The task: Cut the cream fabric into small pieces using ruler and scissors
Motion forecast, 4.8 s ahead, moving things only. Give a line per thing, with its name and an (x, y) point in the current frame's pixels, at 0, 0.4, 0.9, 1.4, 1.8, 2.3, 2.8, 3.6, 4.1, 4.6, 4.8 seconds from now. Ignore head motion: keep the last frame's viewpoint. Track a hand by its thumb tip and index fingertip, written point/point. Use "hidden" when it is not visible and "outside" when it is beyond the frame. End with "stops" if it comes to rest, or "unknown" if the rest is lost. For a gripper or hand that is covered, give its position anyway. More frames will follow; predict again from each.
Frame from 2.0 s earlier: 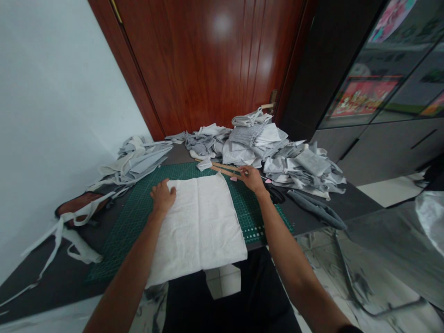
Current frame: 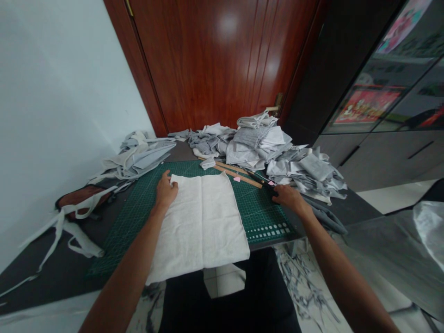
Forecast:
black scissors: (265, 184) (267, 184) (268, 184) (262, 194) (261, 193) (258, 193) (254, 195) stops
left hand: (174, 182)/(169, 170) (174, 181)/(171, 168) (190, 183)/(195, 173) (207, 185)/(210, 176) (228, 181)/(227, 175) (234, 184)/(233, 183) (233, 187)/(233, 188) stops
right hand: (275, 197)/(274, 194) (279, 196)/(277, 195) (279, 201)/(273, 191) (278, 206)/(273, 203) (275, 206)/(270, 200) (273, 206)/(267, 198) (270, 207)/(263, 196) stops

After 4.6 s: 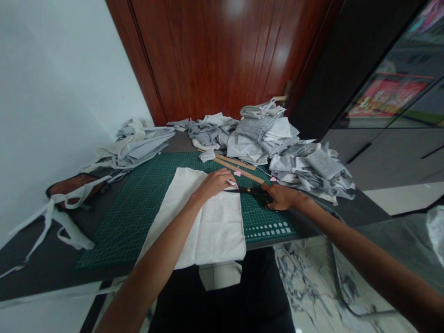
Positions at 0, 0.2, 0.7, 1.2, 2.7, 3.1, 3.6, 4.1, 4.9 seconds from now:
left hand: (234, 183)/(235, 186) (233, 183)/(235, 186) (232, 182)/(234, 185) (224, 177)/(226, 176) (230, 174)/(226, 175) stops

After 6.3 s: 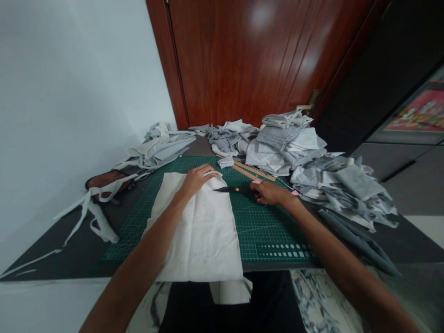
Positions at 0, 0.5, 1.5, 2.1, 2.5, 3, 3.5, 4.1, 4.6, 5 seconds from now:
black scissors: (241, 191) (241, 191) (243, 190) (245, 190) (250, 191) (242, 192) (238, 192) (232, 192) stops
right hand: (260, 200)/(254, 196) (259, 200)/(256, 199) (260, 199)/(258, 198) (264, 198)/(259, 198) (267, 204)/(266, 201) (258, 204)/(258, 201) (254, 205)/(254, 202) (247, 205)/(248, 201) stops

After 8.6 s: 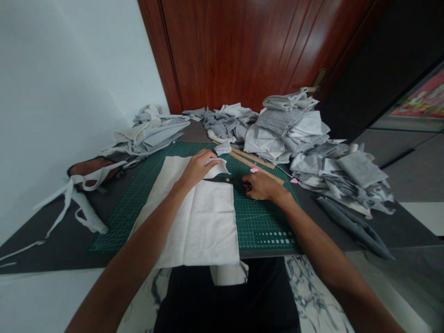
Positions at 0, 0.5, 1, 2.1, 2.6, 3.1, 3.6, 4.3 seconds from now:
black scissors: (231, 181) (232, 181) (232, 181) (233, 181) (234, 183) (223, 182) (219, 180) (218, 182)
right hand: (248, 192)/(247, 190) (251, 191)/(248, 189) (250, 190)/(249, 188) (251, 189)/(249, 188) (251, 196)/(250, 193) (238, 194)/(238, 192) (235, 193)/(235, 190) (234, 193)/(233, 188)

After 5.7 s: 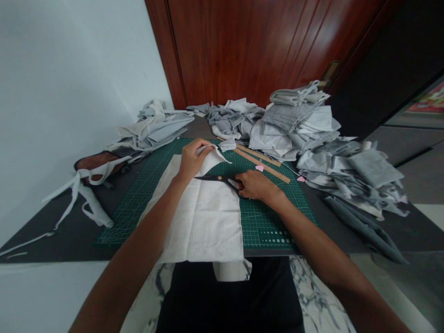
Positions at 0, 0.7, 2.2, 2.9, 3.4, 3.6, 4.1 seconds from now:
black scissors: (223, 179) (223, 180) (228, 182) (216, 178) (212, 177) stops
left hand: (215, 145)/(211, 149) (209, 142)/(207, 145) (209, 142)/(206, 146) (217, 146)/(214, 149) (212, 155)/(214, 146) (186, 153)/(183, 150) (188, 162)/(184, 162)
right hand: (241, 189)/(240, 187) (241, 190)/(239, 188) (245, 196)/(245, 194) (231, 189)/(231, 187) stops

